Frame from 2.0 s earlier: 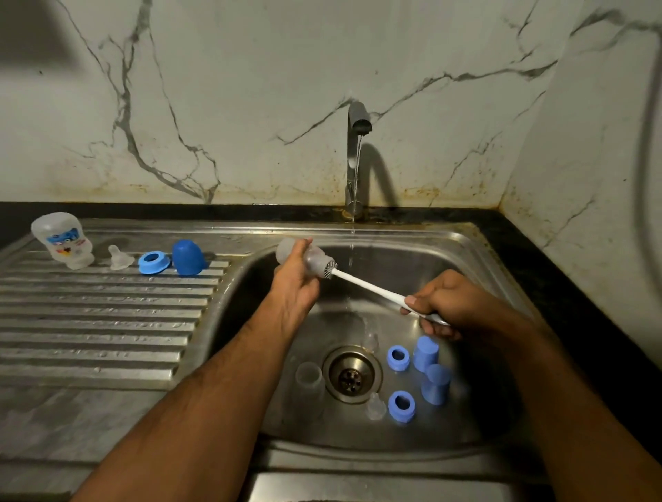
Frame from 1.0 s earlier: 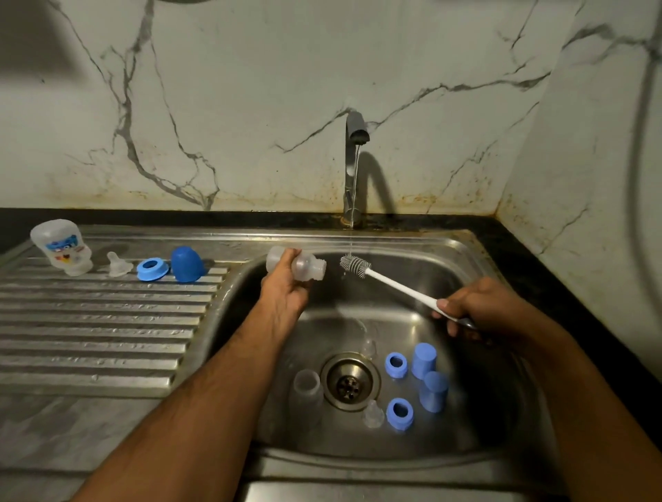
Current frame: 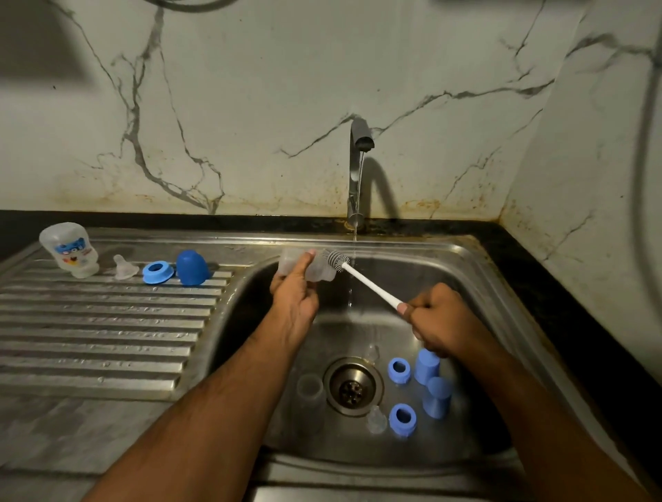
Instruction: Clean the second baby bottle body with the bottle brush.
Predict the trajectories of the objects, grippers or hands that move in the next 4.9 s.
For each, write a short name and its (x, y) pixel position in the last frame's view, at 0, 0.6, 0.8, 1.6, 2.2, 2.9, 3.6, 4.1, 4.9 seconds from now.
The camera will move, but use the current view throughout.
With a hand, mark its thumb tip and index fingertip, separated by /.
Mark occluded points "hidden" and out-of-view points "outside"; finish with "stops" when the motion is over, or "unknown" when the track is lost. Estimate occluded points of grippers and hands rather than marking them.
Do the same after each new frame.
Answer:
plain translucent baby bottle: (308, 264) (307, 269) (298, 271) (300, 272) (302, 267) (311, 280) (327, 285) (313, 280) (319, 278)
white bottle brush with grey bristles: (380, 291) (380, 294) (375, 299) (375, 297) (374, 295) (403, 293) (365, 294) (359, 296) (363, 292)
left hand: (320, 254)/(310, 255) (322, 258)/(311, 258) (313, 255)/(300, 263) (314, 260)/(302, 267) (313, 255)/(303, 263) (322, 265)/(303, 268) (314, 257)/(320, 274) (295, 257)/(301, 269) (309, 253)/(306, 267)
right hand: (398, 303)/(413, 325) (396, 303)/(412, 327) (394, 308)/(411, 328) (392, 307)/(409, 327) (391, 305)/(407, 327) (426, 301)/(446, 323) (382, 304)/(397, 325) (377, 306)/(391, 329) (380, 303)/(392, 324)

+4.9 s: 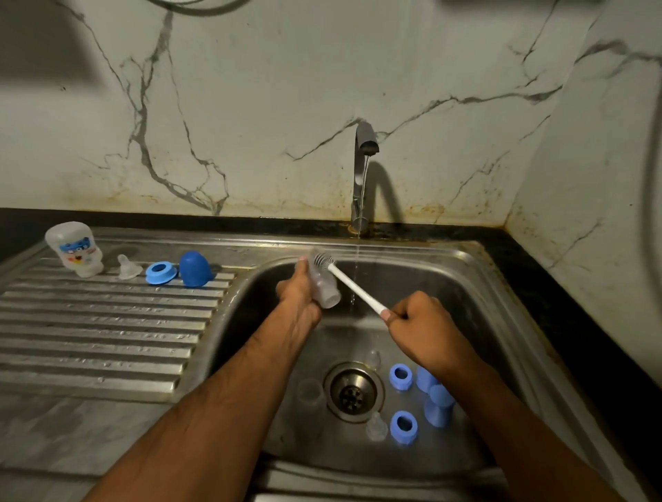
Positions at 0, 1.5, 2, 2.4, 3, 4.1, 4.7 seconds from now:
plain translucent baby bottle: (322, 282) (313, 284) (332, 287) (323, 286) (327, 284) (304, 283) (315, 279)
white bottle brush with grey bristles: (365, 297) (394, 300) (370, 301) (361, 303) (367, 298) (367, 309) (407, 300)
left hand: (312, 256)/(309, 271) (301, 259)/(309, 271) (322, 259)/(332, 273) (306, 262)/(321, 273) (314, 257)/(322, 271) (298, 259)/(307, 268) (313, 247)/(317, 270)
right hand: (382, 308)/(394, 330) (416, 310)/(431, 325) (388, 312)/(402, 332) (381, 314)/(397, 334) (382, 307)/(396, 330) (385, 316)/(399, 335) (430, 311)/(444, 325)

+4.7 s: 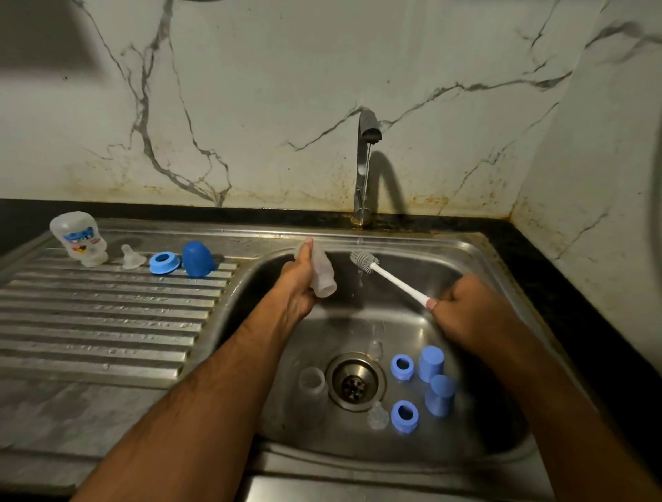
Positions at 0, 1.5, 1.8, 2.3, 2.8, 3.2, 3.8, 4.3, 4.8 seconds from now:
plain translucent baby bottle: (318, 269) (350, 285) (353, 287) (357, 288) (360, 282) (354, 281) (350, 294) (360, 296) (346, 285)
white bottle brush with grey bristles: (409, 290) (405, 291) (435, 293) (432, 295) stops
left hand: (315, 237)/(319, 260) (359, 282)/(352, 265) (367, 282)/(356, 264) (363, 282)/(343, 271) (349, 276)/(350, 281) (346, 271)/(350, 294) (361, 310)/(350, 307) (364, 323)/(350, 298) (351, 309)/(344, 281)
right hand: (432, 301)/(446, 315) (426, 298)/(440, 319) (456, 303)/(461, 325) (449, 305)/(456, 329) stops

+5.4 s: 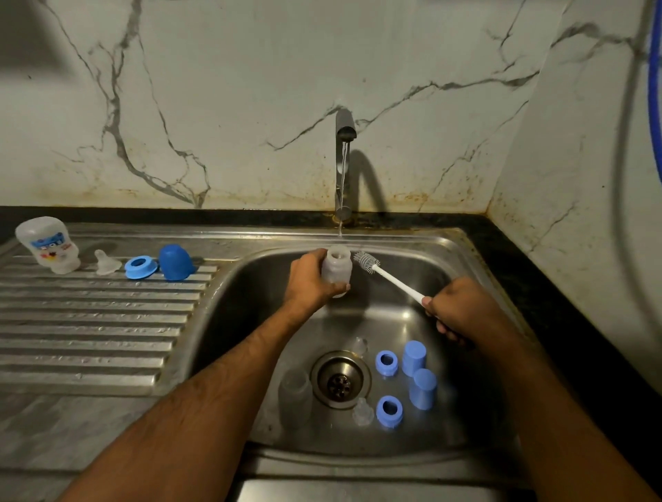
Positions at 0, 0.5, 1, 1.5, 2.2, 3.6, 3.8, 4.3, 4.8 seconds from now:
plain translucent baby bottle: (337, 270) (338, 276) (340, 291) (337, 286) (337, 291) (302, 260) (256, 246) (38, 261) outside
white bottle brush with grey bristles: (409, 291) (409, 290) (408, 292) (408, 292) (408, 292) (380, 315) (350, 308) (161, 324) (103, 314)
left hand: (349, 288)/(334, 259) (349, 293)/(334, 270) (351, 298)/(335, 276) (348, 295)/(331, 273) (349, 299)/(333, 278) (317, 269)/(288, 235) (272, 255)/(242, 223) (62, 271)/(25, 243) (11, 285)/outside
right hand: (426, 298)/(431, 321) (426, 298)/(434, 321) (424, 300)/(433, 323) (425, 298)/(432, 322) (426, 300)/(435, 323) (399, 323)/(413, 344) (368, 315)/(382, 343) (189, 330)/(200, 360) (128, 317)/(141, 342)

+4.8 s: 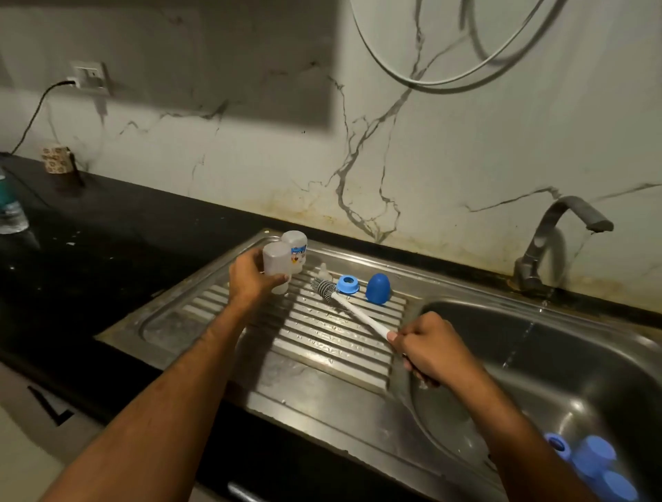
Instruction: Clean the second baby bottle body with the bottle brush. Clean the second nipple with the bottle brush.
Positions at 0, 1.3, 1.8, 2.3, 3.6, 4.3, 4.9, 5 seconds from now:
white bottle brush with grey bristles: (369, 322) (372, 326) (395, 332) (497, 368) (620, 396) (612, 386) (603, 385) (609, 386)
clear silicone bottle nipple: hidden hidden hidden hidden hidden (521, 352) (508, 341) (500, 333)
left hand: (286, 278)/(273, 255) (288, 283)/(274, 261) (280, 292)/(260, 274) (361, 317)/(341, 292) (531, 418)/(520, 400) (506, 356)/(518, 355) (498, 340)/(506, 342) (498, 333)/(497, 333)
right hand: (387, 330)/(394, 352) (388, 333)/(393, 351) (414, 341)/(419, 366) (520, 382)/(534, 417) (648, 414)/outside (641, 401)/(657, 423) (625, 402)/(658, 436) (627, 402)/(661, 438)

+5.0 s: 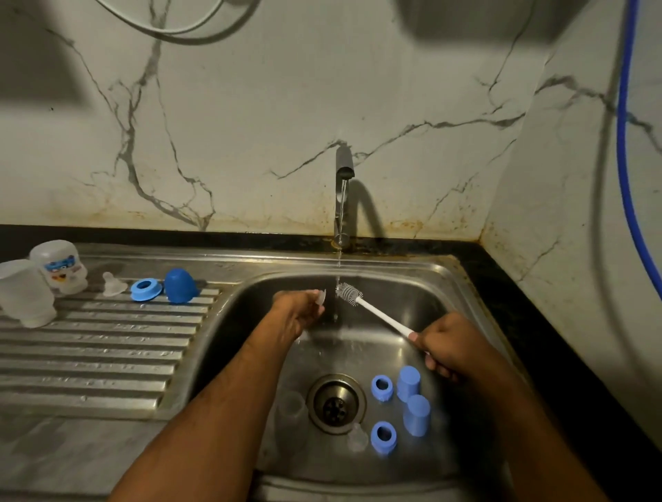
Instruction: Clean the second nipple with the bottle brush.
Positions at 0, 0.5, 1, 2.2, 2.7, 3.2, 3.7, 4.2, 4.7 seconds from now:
white bottle brush with grey bristles: (393, 323) (370, 333) (362, 330) (368, 329) (366, 329) (362, 327) (361, 331) (363, 328) (369, 336)
clear silicone bottle nipple: (320, 297) (303, 300) (303, 290) (315, 288) (313, 288) (312, 292) (309, 302) (309, 301) (310, 295)
left hand: (319, 297)/(321, 296) (302, 290)/(305, 297) (307, 287)/(312, 289) (316, 276)/(323, 280) (316, 275)/(321, 277) (317, 281)/(321, 285) (316, 291)/(319, 297) (314, 290)/(318, 297) (312, 285)/(318, 286)
right hand: (408, 333)/(427, 359) (391, 348)/(409, 367) (388, 340)/(385, 362) (386, 338)/(377, 357) (383, 335)/(378, 354) (381, 336)/(381, 353) (375, 340)/(387, 353) (375, 340)/(386, 344) (387, 342)/(377, 365)

